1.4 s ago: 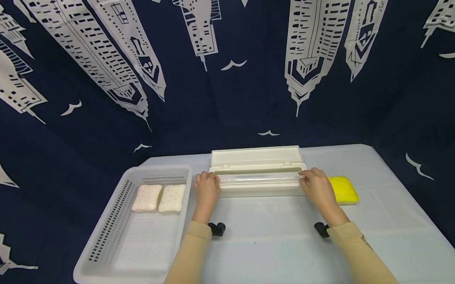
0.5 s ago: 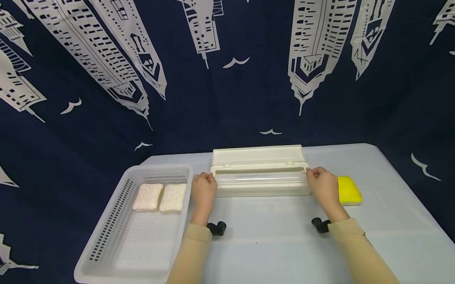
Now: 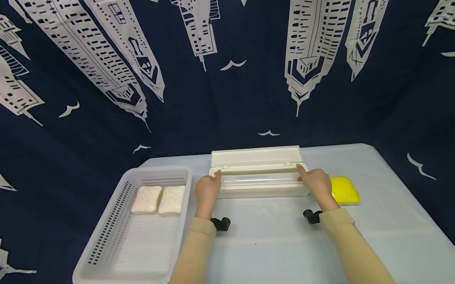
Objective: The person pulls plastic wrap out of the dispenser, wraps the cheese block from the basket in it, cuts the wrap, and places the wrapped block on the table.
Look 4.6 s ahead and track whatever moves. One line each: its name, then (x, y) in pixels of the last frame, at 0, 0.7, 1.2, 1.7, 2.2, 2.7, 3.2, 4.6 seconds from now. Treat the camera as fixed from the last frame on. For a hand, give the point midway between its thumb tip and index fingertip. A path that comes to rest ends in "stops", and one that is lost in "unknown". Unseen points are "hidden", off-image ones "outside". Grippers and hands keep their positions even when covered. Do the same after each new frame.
clear plastic wrap: (259, 181) (258, 180) (257, 173) (256, 165) (258, 151) (261, 142) (263, 155) (265, 233)
left hand: (223, 178) (221, 177) (220, 167) (214, 153) (209, 133) (204, 122) (201, 151) (213, 267)
right hand: (304, 175) (303, 175) (303, 163) (309, 146) (317, 123) (328, 108) (338, 138) (339, 278)

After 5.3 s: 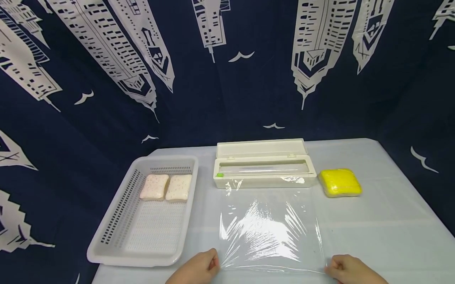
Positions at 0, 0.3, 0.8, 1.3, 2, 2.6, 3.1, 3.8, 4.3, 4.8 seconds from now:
left hand: (223, 268) (223, 270) (223, 268) (223, 262) (224, 256) (224, 256) (222, 255) (188, 207) (164, 177) (176, 177)
right hand: (333, 272) (333, 271) (329, 270) (329, 267) (325, 258) (325, 256) stops

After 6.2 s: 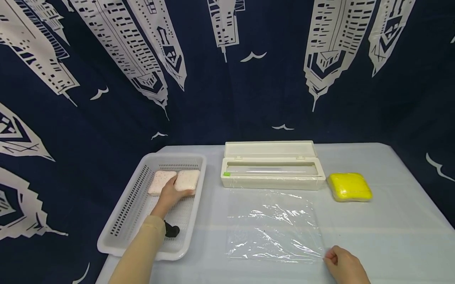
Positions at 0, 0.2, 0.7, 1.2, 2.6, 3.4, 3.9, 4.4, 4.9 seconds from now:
white speckled cheese block: (187, 181) (183, 177) (178, 160) (225, 174) (270, 217) stops
left hand: (189, 182) (185, 178) (180, 163) (225, 178) (274, 220) (261, 221) (245, 240) (239, 257) (238, 256)
right hand: (332, 260) (331, 260) (333, 257) (333, 258) (332, 258) (330, 256) (332, 255) (323, 262) (325, 266)

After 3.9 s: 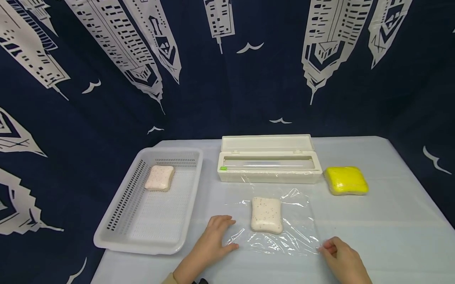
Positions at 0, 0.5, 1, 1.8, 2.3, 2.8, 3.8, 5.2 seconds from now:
clear plastic wrap: (271, 219) (271, 219) (270, 219) (270, 217) (271, 213) (270, 212) stops
left hand: (241, 234) (235, 251) (234, 249) (237, 237) (239, 227) (240, 222) (234, 219) (236, 223)
right hand: (327, 248) (319, 255) (320, 259) (321, 256) (314, 257) (311, 255) (311, 226) (311, 222)

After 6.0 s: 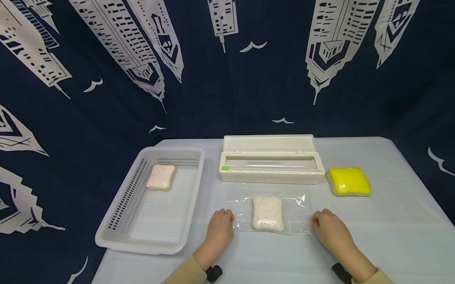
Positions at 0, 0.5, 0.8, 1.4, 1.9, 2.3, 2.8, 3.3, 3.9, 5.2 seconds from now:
clear plastic wrap: (271, 211) (270, 211) (270, 211) (271, 210) (270, 206) (271, 201) (270, 190) (269, 184) stops
white speckled cheese block: (268, 214) (268, 214) (268, 214) (268, 213) (269, 208) (270, 201) (268, 189) (269, 183) stops
left hand: (237, 223) (256, 229) (257, 228) (254, 227) (254, 218) (261, 206) (263, 192) (264, 181) (263, 181) (261, 186)
right hand: (319, 224) (293, 231) (291, 232) (289, 229) (290, 220) (288, 206) (287, 192) (287, 182) (287, 180) (287, 184)

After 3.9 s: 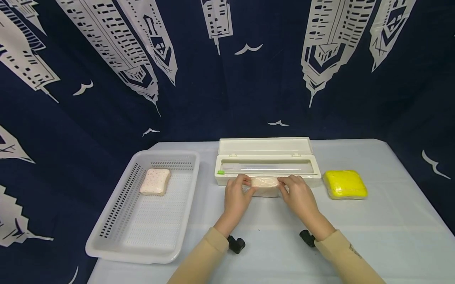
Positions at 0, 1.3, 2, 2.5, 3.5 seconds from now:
clear plastic wrap: (266, 187) (265, 191) (265, 191) (267, 198) (267, 198)
white speckled cheese block: (265, 186) (263, 189) (264, 191) (262, 197) (262, 197)
left hand: (259, 185) (257, 190) (250, 185) (226, 180) (230, 179)
right hand: (284, 184) (283, 188) (286, 190) (320, 172) (320, 177)

